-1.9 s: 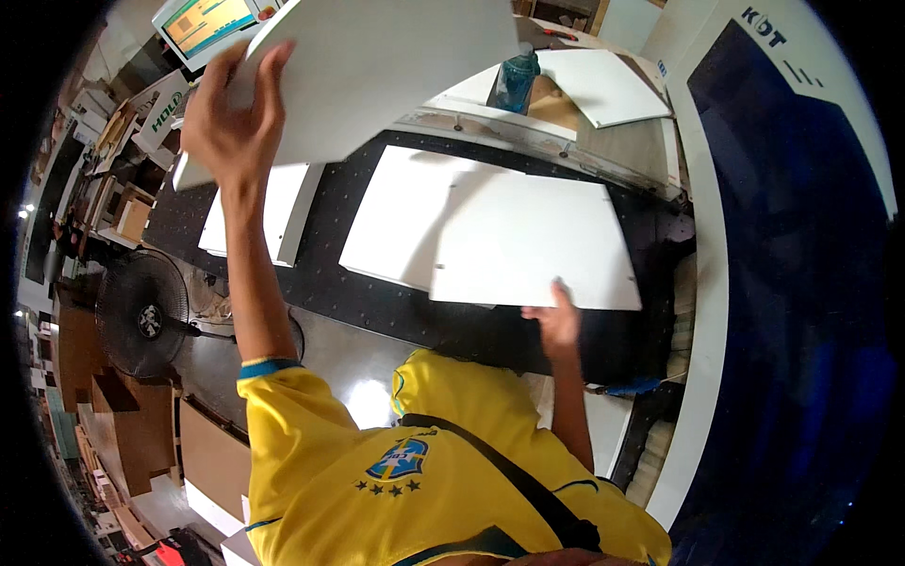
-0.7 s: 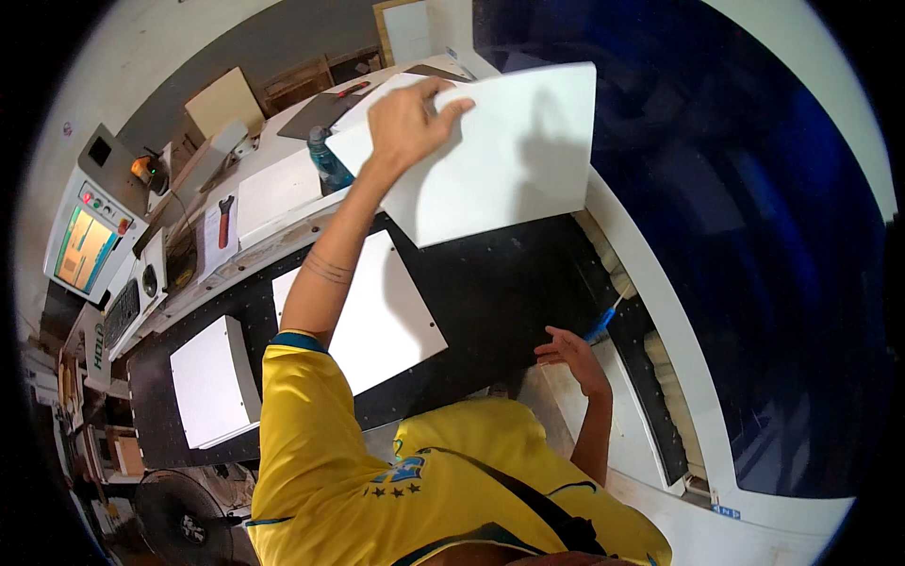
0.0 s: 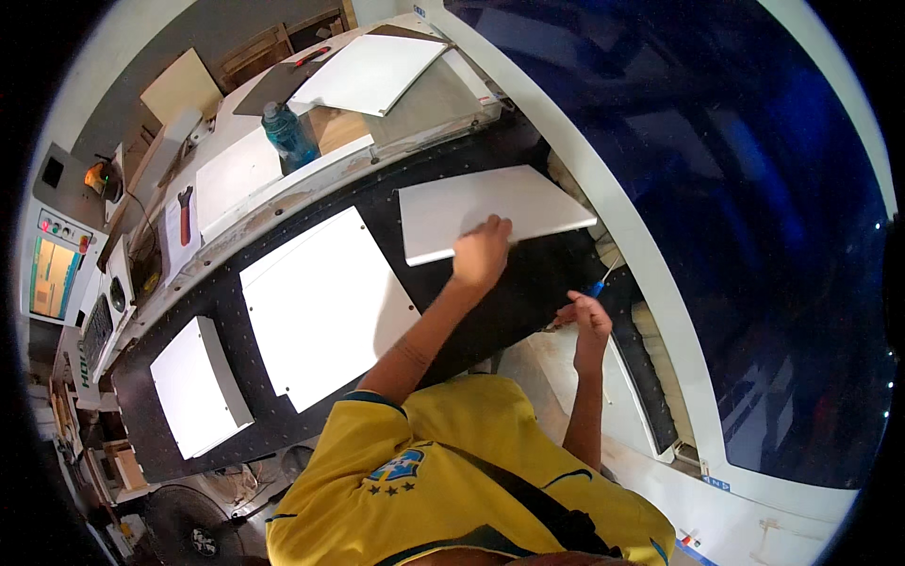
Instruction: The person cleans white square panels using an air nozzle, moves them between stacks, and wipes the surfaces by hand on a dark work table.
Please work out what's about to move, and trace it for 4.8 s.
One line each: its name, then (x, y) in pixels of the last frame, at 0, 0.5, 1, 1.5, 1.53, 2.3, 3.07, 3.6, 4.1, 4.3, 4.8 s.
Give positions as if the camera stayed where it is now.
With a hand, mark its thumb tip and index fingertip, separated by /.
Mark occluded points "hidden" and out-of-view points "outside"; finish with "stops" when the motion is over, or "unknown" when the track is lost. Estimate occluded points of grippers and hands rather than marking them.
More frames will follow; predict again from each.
white square panel: (488, 211) (482, 210) (490, 174) stops
left hand: (511, 244)/(501, 232) (460, 288)/(445, 259) (467, 239)/(462, 222) (479, 234)/(459, 217) (479, 234)/(457, 217) (476, 237)/(456, 219) (472, 237)/(464, 225) (474, 235)/(466, 224) (495, 256)/(488, 240) (500, 288)/(497, 270) (506, 299)/(496, 276)
right hand: (579, 301)/(568, 293) (498, 287)/(516, 264) (490, 248)/(508, 221) (508, 225)/(536, 212) (509, 223)/(536, 212) (503, 223)/(522, 217) (500, 232)/(521, 211) (493, 248)/(507, 217) (492, 320)/(496, 295) (482, 339)/(490, 314) (536, 400)/(543, 385)

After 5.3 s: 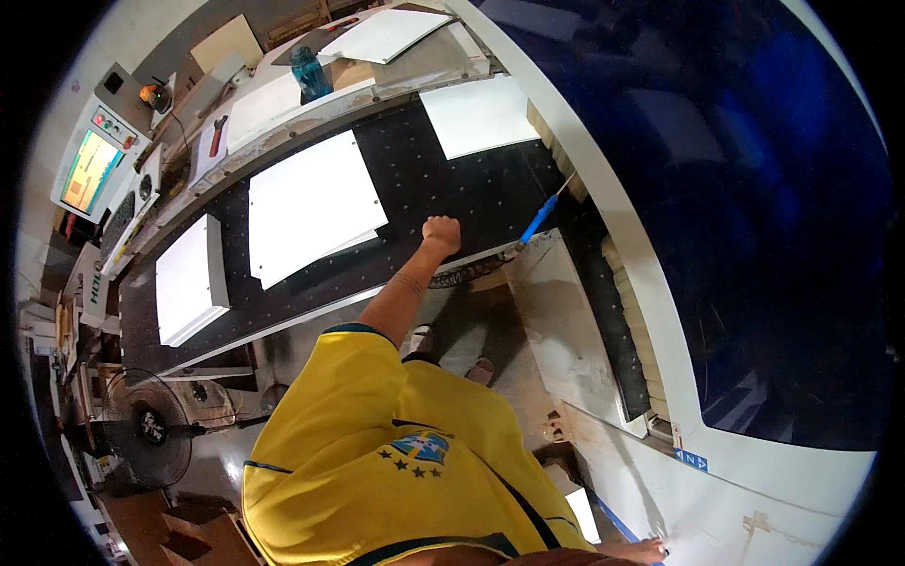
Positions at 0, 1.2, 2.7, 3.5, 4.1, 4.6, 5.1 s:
white square panel: (312, 207) (312, 207) (312, 207) (302, 210) (323, 208) (302, 237) (175, 269)
left hand: (450, 239)/(447, 236) (446, 294)/(436, 261) (281, 269)/(276, 276) (277, 267)/(268, 270) (291, 291)/(306, 295) (267, 263)/(279, 267) (169, 298)/(177, 297)
right hand: (557, 445)/(562, 444) (531, 375)/(521, 375) (560, 256)/(564, 250) (447, 276)/(452, 279) (404, 221)/(409, 235) (385, 267)/(386, 281) (406, 303)/(411, 304)

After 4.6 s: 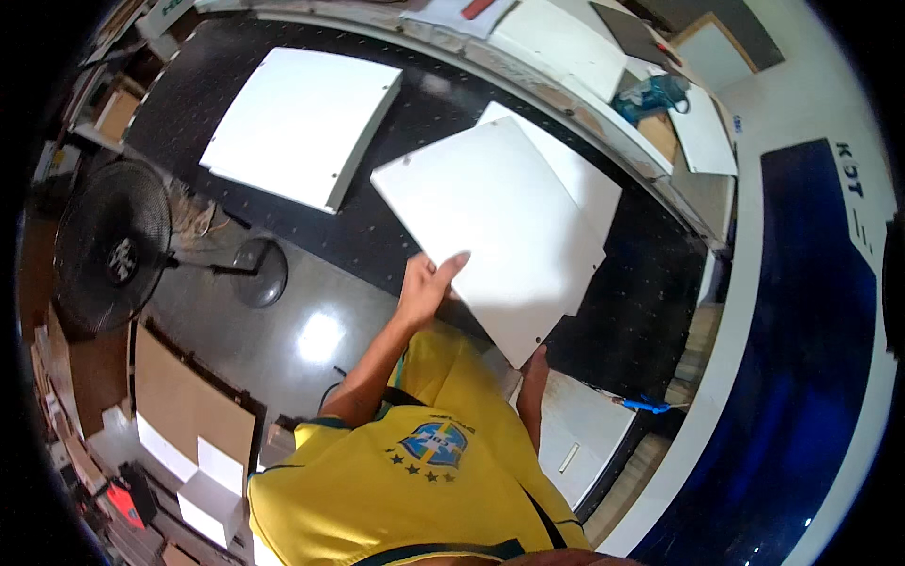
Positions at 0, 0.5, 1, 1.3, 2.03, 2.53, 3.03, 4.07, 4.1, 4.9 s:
white square panel: (488, 233) (314, 129) (285, 129) (294, 133) (296, 128) (302, 118) stops
white square panel: (577, 177) (577, 177) (577, 177) (577, 177) (577, 177) (577, 177) (577, 177) (513, 236) (512, 236) (526, 245)
left hand: (459, 259)/(462, 267) (271, 162)/(286, 171) (222, 165)/(229, 187) (268, 187)/(242, 199) (271, 180)/(246, 188) (350, 181)/(336, 161) (429, 227)/(418, 205) (480, 304)/(502, 277) (482, 300)/(504, 276) (475, 295)/(513, 273)
right hand: (541, 346)/(519, 342) (510, 363)/(507, 360) (497, 363)/(502, 357) (496, 367)/(501, 363) (499, 362)/(503, 356) (525, 362)/(521, 358) (554, 319)/(571, 311) (517, 351)/(522, 341) (517, 351)/(522, 341) (522, 369)/(527, 357)

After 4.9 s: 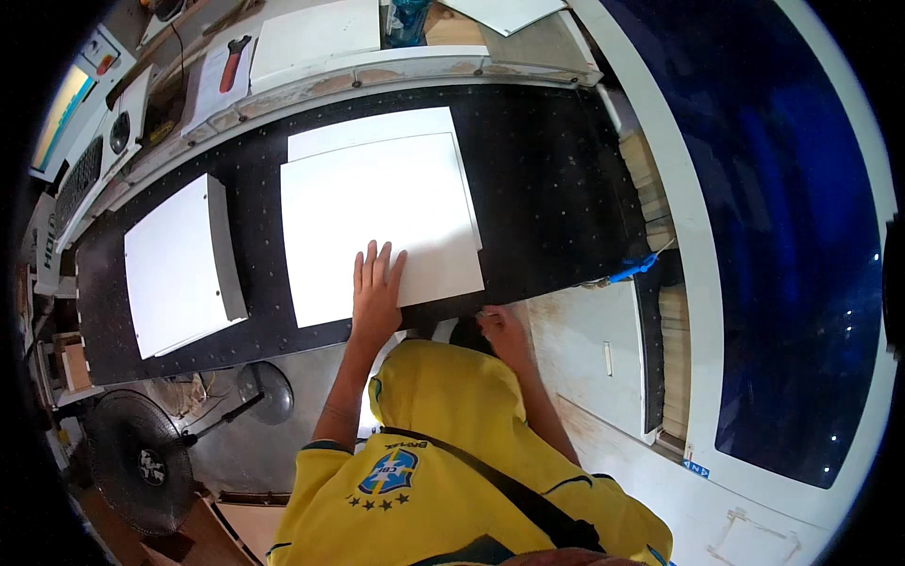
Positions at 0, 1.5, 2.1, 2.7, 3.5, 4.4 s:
white square panel: hidden (567, 131) (560, 127) (553, 124) (560, 145) (410, 246)
white square panel: (379, 226) (350, 213) (324, 117) (327, 80) (342, 72) (366, 81)
left hand: (389, 294)/(403, 253) (379, 280)/(406, 229) (334, 102)/(320, 78) (378, 40)/(340, 4) (388, 36)/outside (402, 32)/outside
right hand: (490, 320)/(488, 306) (626, 266)/(642, 265) (538, 167)/(547, 176) (558, 142)/(549, 166) (572, 177)/(565, 176) (430, 309)/(427, 300)

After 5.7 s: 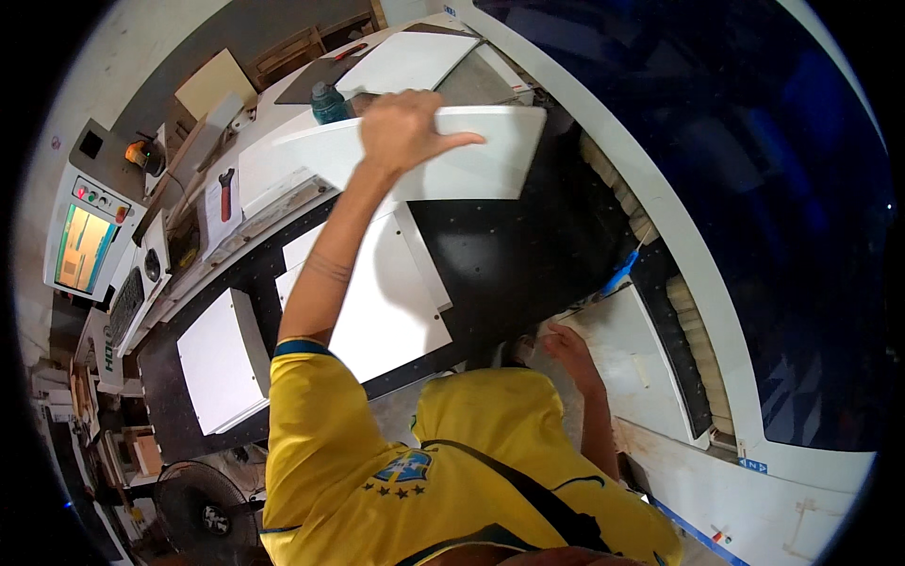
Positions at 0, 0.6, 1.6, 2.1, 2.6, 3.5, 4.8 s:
white square panel: (424, 156) (516, 184) (520, 170) (517, 160) (520, 156) (525, 159) (528, 152)
left hand: (476, 145)/(432, 118) (571, 196)/(561, 184) (495, 240)/(488, 225) (498, 220)/(490, 207) (513, 215)/(505, 200) (517, 218)/(501, 192) (511, 228)/(501, 204)
right hand: (548, 339)/(547, 327) (584, 350)/(583, 338) (521, 244)/(543, 216) (527, 222)/(544, 198) (540, 210)/(560, 192) (549, 201)/(570, 193) (530, 221)/(546, 197)

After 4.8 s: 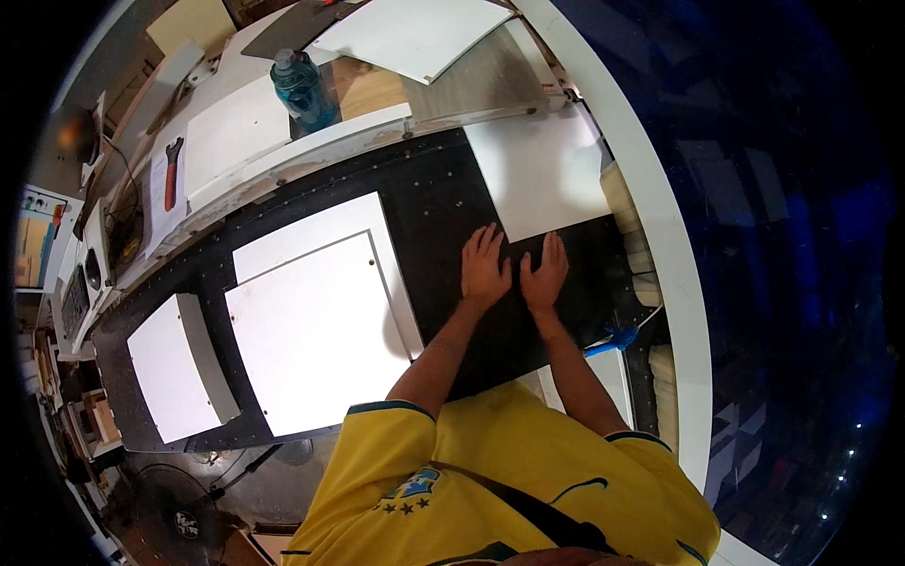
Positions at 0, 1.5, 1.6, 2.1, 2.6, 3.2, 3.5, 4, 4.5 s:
left hand: (505, 258)/(499, 229) (491, 386)/(490, 358) (489, 389)/(490, 358) (488, 384)/(481, 353) (481, 377)/(465, 349) (485, 386)/(474, 350) (479, 387)/(465, 356) (453, 405)/(449, 390) (379, 450)/(378, 445)
right hand: (527, 253)/(553, 230) (510, 357)/(503, 350) (503, 370)/(497, 360) (506, 396)/(505, 381) (643, 544)/(643, 546) (641, 551)/(641, 555) (619, 512)/(624, 511) (591, 360)/(587, 343) (615, 302)/(602, 300)

